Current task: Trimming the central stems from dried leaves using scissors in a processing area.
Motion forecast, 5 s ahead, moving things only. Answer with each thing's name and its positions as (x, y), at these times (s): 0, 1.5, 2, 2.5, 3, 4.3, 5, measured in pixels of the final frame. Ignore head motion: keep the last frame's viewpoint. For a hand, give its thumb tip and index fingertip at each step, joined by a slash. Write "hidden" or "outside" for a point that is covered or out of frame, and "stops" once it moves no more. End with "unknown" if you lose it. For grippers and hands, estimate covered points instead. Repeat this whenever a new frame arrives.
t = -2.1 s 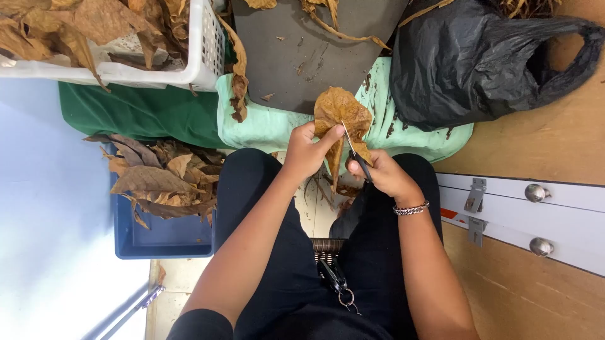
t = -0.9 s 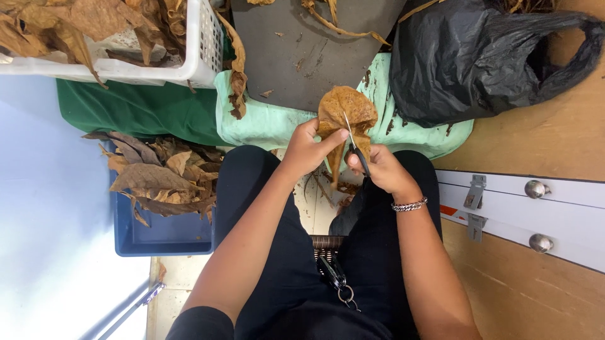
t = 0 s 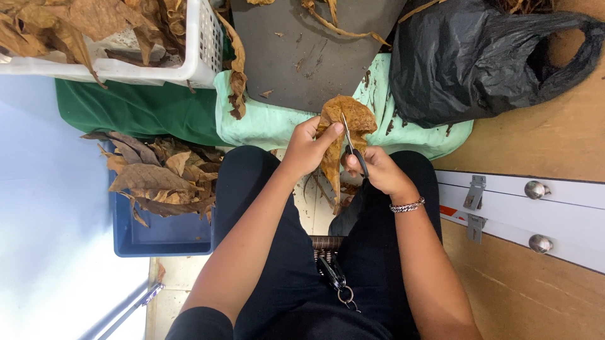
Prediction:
black-handled scissors: (352, 147) (351, 145) (351, 147) (350, 148) (349, 143) (346, 137) (340, 134)
dried brown leaf with stem: (338, 122) (340, 126) (341, 128) (339, 133) (338, 136) (336, 134) (324, 132)
curled dried leaf half: hidden hidden hidden hidden hidden (354, 116) (353, 98)
left hand: (337, 123)/(337, 136) (339, 127)/(343, 128) (338, 122)/(337, 123) (337, 124)/(339, 124) (339, 123)/(342, 123) (338, 123)/(340, 122) (319, 107)/(320, 110)
right hand: (343, 156)/(353, 171) (342, 158)/(350, 171) (344, 158)/(352, 171) (341, 160)/(350, 172) (343, 156)/(349, 169) (337, 145)/(347, 163) (332, 147)/(335, 145)

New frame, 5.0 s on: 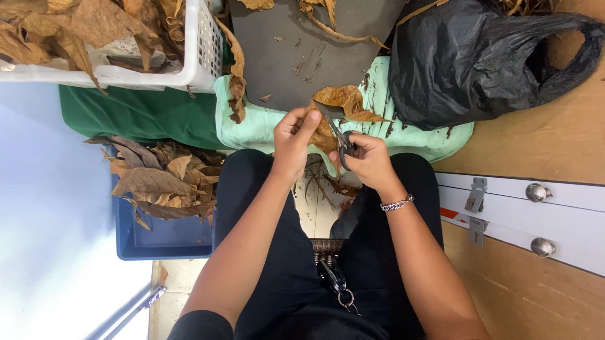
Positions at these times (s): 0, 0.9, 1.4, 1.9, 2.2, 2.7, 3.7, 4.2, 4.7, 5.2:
black-handled scissors: (339, 137) (346, 143) (346, 144) (359, 133) (360, 133) (340, 171) (346, 149) (346, 143) stops
dried brown leaf with stem: (323, 135) (324, 127) (317, 97) (331, 83) (315, 70) (304, 67) (305, 57) (321, 48) (319, 49) (323, 54)
left hand: (318, 111)/(319, 114) (321, 113)/(321, 107) (332, 121)/(326, 117) (351, 134)/(349, 130) (337, 124)/(337, 124) (325, 120)/(324, 121) (329, 104)/(331, 108) (343, 105)/(343, 107) (337, 107)/(334, 115) (340, 107)/(333, 113)
right hand: (331, 150)/(335, 148) (329, 159)/(342, 165) (328, 158)/(341, 163) (340, 146)/(351, 147) (343, 145)/(349, 148) (325, 187)/(332, 186) (335, 165)/(338, 174) (334, 151)/(335, 163) (336, 147)/(343, 171) (336, 148)/(346, 172)

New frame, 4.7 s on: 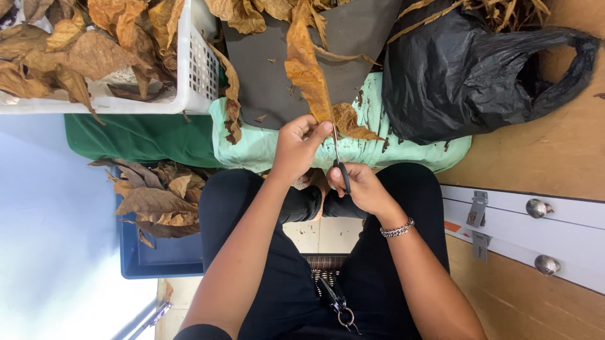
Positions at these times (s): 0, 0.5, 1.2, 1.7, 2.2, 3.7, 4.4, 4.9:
dried brown leaf with stem: (308, 72) (312, 77) (318, 81) (318, 89) (317, 93) (319, 99) stops
right hand: (329, 167)/(337, 190) (329, 168)/(340, 191) (332, 165)/(341, 188) (332, 167)/(341, 188) (331, 167)/(342, 189) (333, 166)/(344, 187) (329, 171)/(341, 190) (343, 182)/(343, 196)

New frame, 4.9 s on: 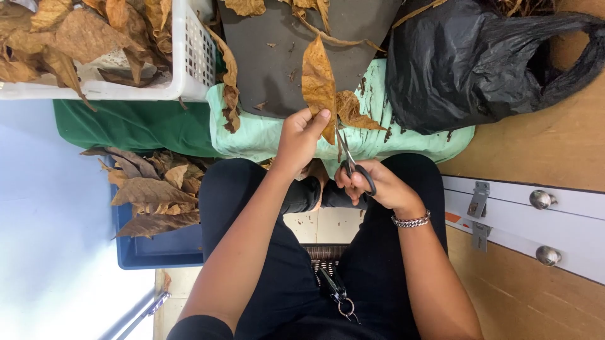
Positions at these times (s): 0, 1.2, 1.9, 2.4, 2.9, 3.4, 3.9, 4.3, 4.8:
dried brown leaf with stem: (319, 86) (324, 85) (326, 88) (329, 94) (327, 91) (325, 93) (326, 93) stops
left hand: (326, 114)/(325, 128) (329, 111)/(322, 134) (334, 114)/(326, 136) (337, 117)/(327, 142) (334, 117)/(322, 140) (336, 119)/(323, 142) (336, 117)/(323, 143) (337, 120)/(322, 144) (341, 121)/(322, 144)
right hand: (346, 172)/(346, 186) (345, 160)/(344, 179) (336, 157)/(340, 179) (339, 156)/(333, 176) (336, 158)/(332, 178) (338, 157)/(337, 176) (336, 159)/(337, 180) (340, 157)/(329, 176) (342, 160)/(337, 176)

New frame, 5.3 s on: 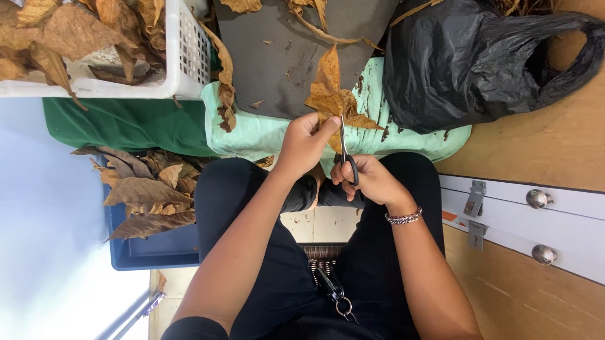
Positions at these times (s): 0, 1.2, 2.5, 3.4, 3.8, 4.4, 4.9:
dried brown leaf with stem: (327, 95) (327, 107) (331, 114) (335, 122) (331, 126) (333, 138) (334, 147)
left hand: (338, 118)/(319, 143) (342, 119)/(321, 140) (334, 120)/(328, 132) (349, 119)/(319, 140) (332, 116)/(325, 135) (345, 121)/(341, 139) (348, 126)/(345, 139)
right hand: (339, 161)/(339, 179) (343, 161)/(343, 181) (345, 159)/(348, 179) (346, 158)/(353, 178) (341, 162)/(346, 180) stops

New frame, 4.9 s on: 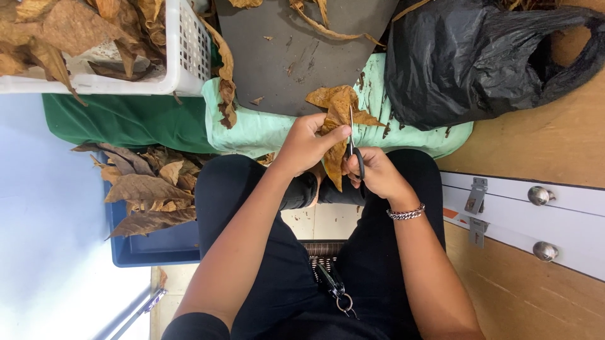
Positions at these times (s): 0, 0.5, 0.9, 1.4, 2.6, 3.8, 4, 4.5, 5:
black-handled scissors: (353, 145) (352, 147) (352, 147) (351, 147) (378, 173) (386, 130) (390, 129) (389, 131) (408, 126)
dried brown leaf with stem: (336, 144) (339, 145) (337, 148) (334, 151) (324, 140) (339, 159) (344, 154) (351, 143) (353, 143)
left hand: (350, 122)/(346, 136) (346, 115)/(328, 136) (345, 119)/(319, 139) (349, 118)/(329, 139) (322, 102)/(326, 113) (354, 138)/(328, 158) (358, 140)/(357, 147) (355, 145)/(361, 143) (356, 147)/(361, 148)
right hand: (347, 153)/(349, 174) (347, 156)/(351, 176) (344, 157)/(356, 177) (343, 158)/(355, 175) (401, 204)/(372, 181) (357, 140)/(364, 140) (355, 142)/(362, 144) (356, 150)/(361, 153) (377, 145)/(376, 149)

